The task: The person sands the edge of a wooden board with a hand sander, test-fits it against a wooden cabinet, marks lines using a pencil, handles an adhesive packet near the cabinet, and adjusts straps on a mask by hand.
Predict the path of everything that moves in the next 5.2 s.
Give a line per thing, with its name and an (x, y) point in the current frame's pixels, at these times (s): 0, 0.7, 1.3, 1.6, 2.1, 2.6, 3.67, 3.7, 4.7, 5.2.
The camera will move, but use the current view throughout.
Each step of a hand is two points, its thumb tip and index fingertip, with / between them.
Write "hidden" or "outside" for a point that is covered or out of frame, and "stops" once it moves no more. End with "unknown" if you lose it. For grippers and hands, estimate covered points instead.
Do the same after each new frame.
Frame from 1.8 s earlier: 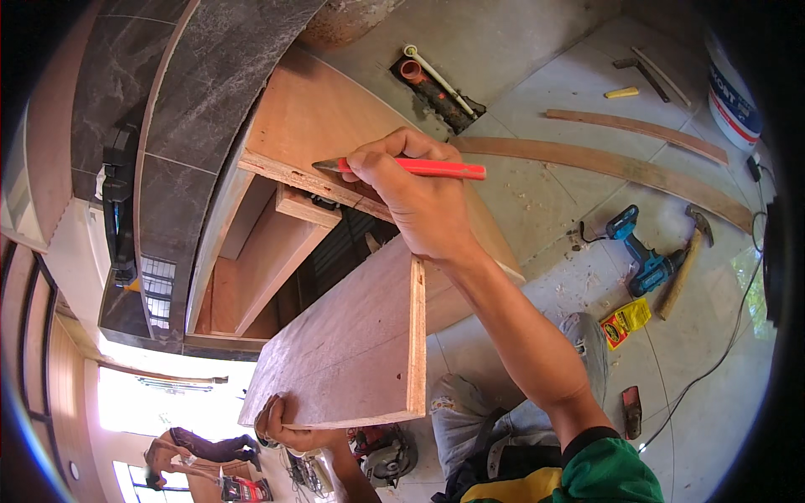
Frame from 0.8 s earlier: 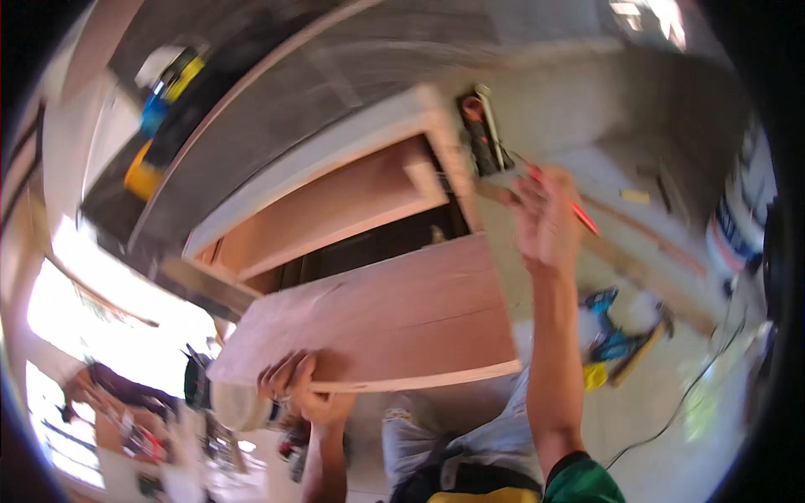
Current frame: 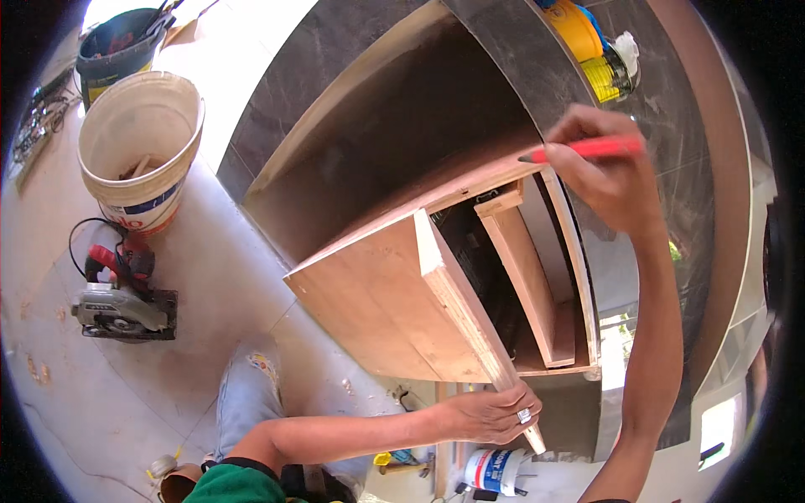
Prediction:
red carpenter pencil: (585, 150) (539, 116) (537, 117) (542, 114) (541, 110) (526, 114) (506, 132) stops
rectangular plywood board: (468, 321) (484, 305) (494, 307) (497, 307) (503, 307) stops
left hand: (511, 414)/(524, 402) (518, 419)/(525, 406) (524, 420)/(526, 408) (525, 418)/(524, 407) (522, 418)/(528, 405) (524, 417)/(527, 407) (525, 421)/(531, 405) stops
right hand: (551, 155)/(560, 157) (522, 129)/(537, 134) (520, 130)/(532, 135) (522, 129)/(538, 134) (520, 127)/(533, 132) (505, 127)/(521, 136) (483, 149)/(497, 154) stops

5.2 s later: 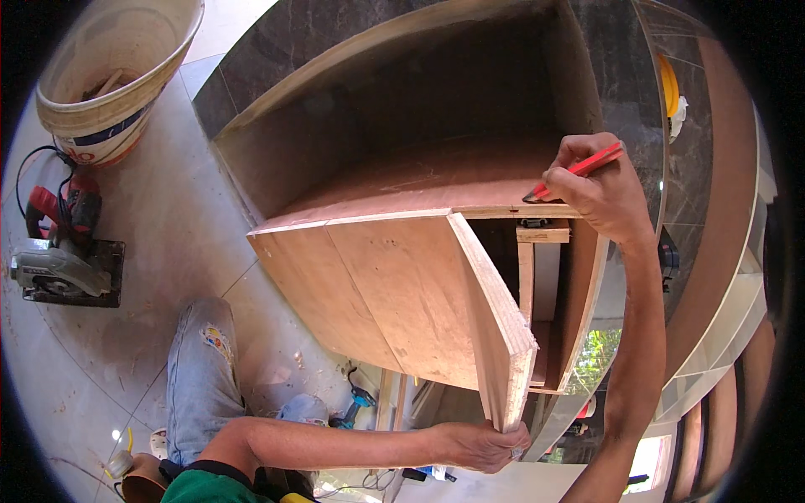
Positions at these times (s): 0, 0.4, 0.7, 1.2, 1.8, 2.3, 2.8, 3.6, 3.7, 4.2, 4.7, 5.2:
red carpenter pencil: (576, 171) (668, 218) (629, 495) (450, 463) (363, 439) (356, 457) outside hidden hidden hidden hidden hidden
rectangular plywood board: (498, 329) (487, 318) (447, 303) (487, 280) (503, 300) (523, 325) (523, 343) (506, 290) (517, 296) (493, 278) (274, 347) (262, 334)
left hand: (497, 443)/(512, 430) (496, 440)/(501, 430) (505, 418)/(527, 409) (531, 367)/(572, 354) (533, 340)/(573, 322) (535, 324)/(579, 325) (509, 330)/(581, 332) (510, 290)/(589, 222) (515, 269)/(574, 165) (534, 257)/(547, 184) (244, 289)/(228, 264) (196, 256)/(192, 253)
right hand: (552, 178)/(561, 184) (641, 204)/(634, 211) (652, 475)/(626, 479) (445, 449)/(434, 458) (354, 433)/(345, 442) (357, 458)/(349, 459) outside outside outside (512, 376)/(511, 370) (308, 397)/(325, 387) (306, 432)/(315, 428)

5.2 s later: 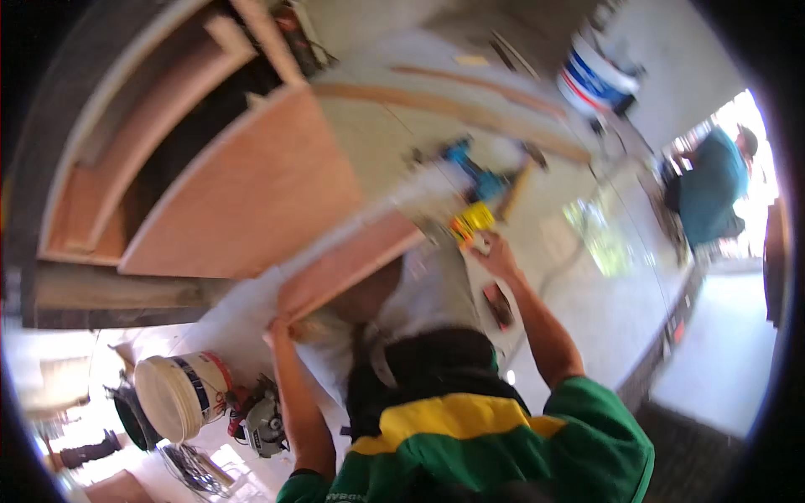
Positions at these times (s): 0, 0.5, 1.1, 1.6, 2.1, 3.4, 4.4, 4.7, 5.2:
yellow and red adhesive packet: (472, 223) (472, 223) (483, 247) (555, 250) (500, 217) (306, 44) (297, 29) (295, 31) (298, 50)
left hand: (280, 314)/(281, 315) (280, 331)/(283, 334) (308, 432)/(299, 432) (309, 365)/(299, 359) (332, 342)/(323, 336) (340, 333)/(331, 333) stops
right hand: (467, 250)/(475, 233) (514, 305)/(525, 301) (483, 246)/(482, 235) (541, 258)/(546, 247) (504, 219)/(489, 214) (321, 11)/(336, 16) outside/(320, 6) outside/(318, 7) (302, 14)/(327, 25)

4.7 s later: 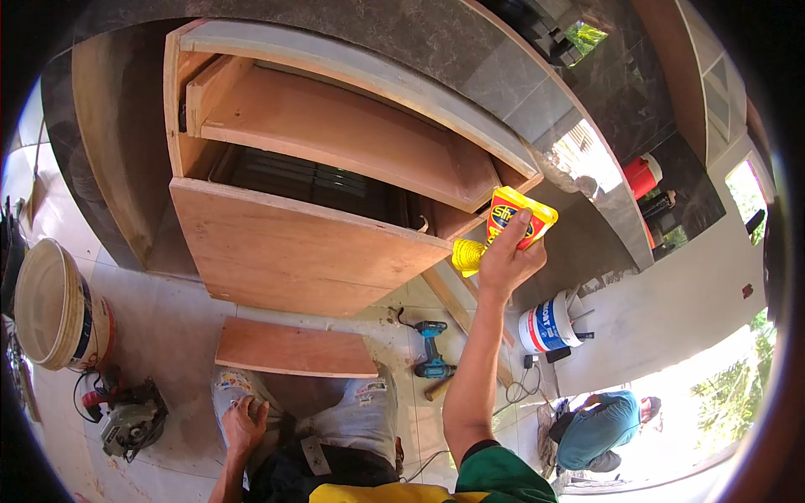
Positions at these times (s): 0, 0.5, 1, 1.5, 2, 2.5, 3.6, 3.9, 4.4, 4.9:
yellow and red adhesive packet: (506, 231) (493, 240) (482, 247) (481, 248) (428, 240) (239, 146) (232, 143) (231, 150) (233, 162) (243, 172)
right hand: (526, 209)/(509, 214) (510, 218)/(497, 225) (499, 227)/(486, 233) (498, 229)/(483, 234) (438, 218)/(431, 222) (233, 114)/(239, 124) (223, 110)/(239, 130) (222, 119)/(240, 127) (222, 127)/(235, 132) (238, 138)/(249, 144)

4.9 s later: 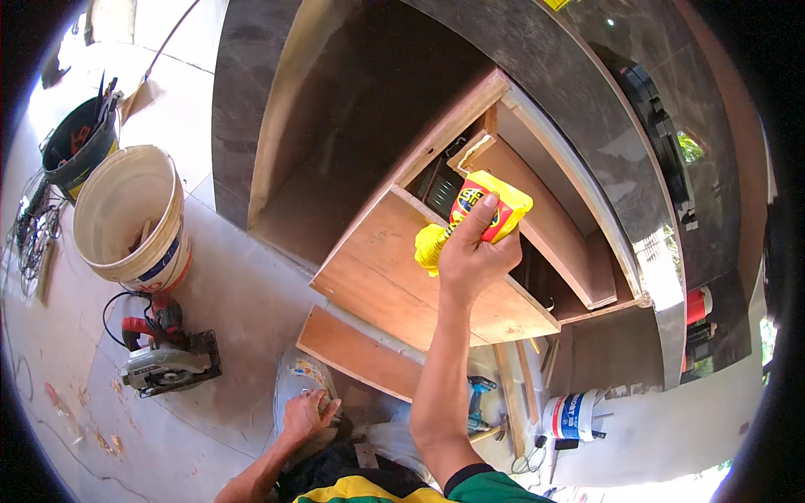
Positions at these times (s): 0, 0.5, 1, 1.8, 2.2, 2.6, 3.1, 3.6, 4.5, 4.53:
yellow and red adhesive packet: (475, 219) (483, 227) (492, 242) (522, 272) (531, 283) (537, 294) (547, 308) (558, 320) (556, 332) (548, 324)
right hand: (490, 192)/(482, 196) (502, 203)/(489, 204) (511, 222)/(499, 221) (542, 256)/(529, 258) (549, 270)/(537, 273) (555, 284)/(545, 286) (562, 303)/(553, 303) (574, 315)/(570, 311) (568, 323)/(569, 319) (557, 315)/(560, 311)

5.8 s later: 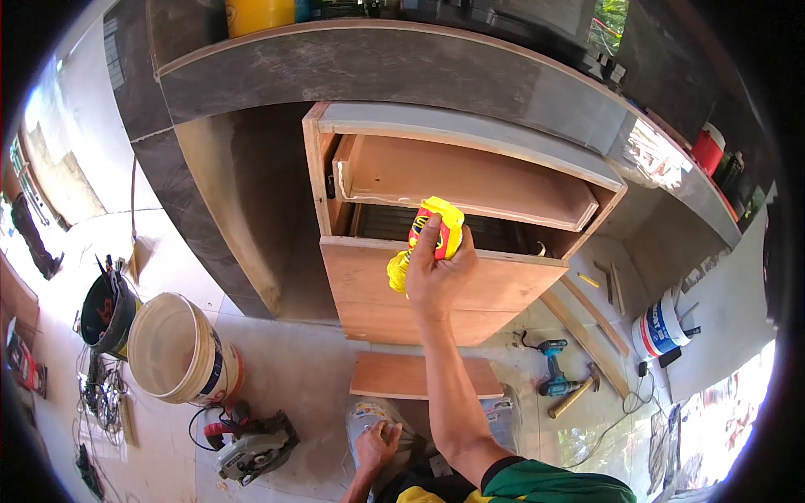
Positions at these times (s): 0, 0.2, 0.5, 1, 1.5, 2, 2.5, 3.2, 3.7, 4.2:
yellow and red adhesive packet: (429, 239) (445, 240) (464, 244) (495, 249) (479, 261) (476, 252) (508, 256) (540, 264) (540, 262) (566, 276)
right hand: (433, 216)/(429, 220) (450, 217)/(445, 220) (473, 222)/(469, 226) (506, 226)/(500, 231) (493, 243)/(489, 238) (488, 233)/(482, 232) (523, 238)/(515, 241) (556, 248)/(547, 245) (557, 245)/(550, 242) (585, 269)/(578, 266)

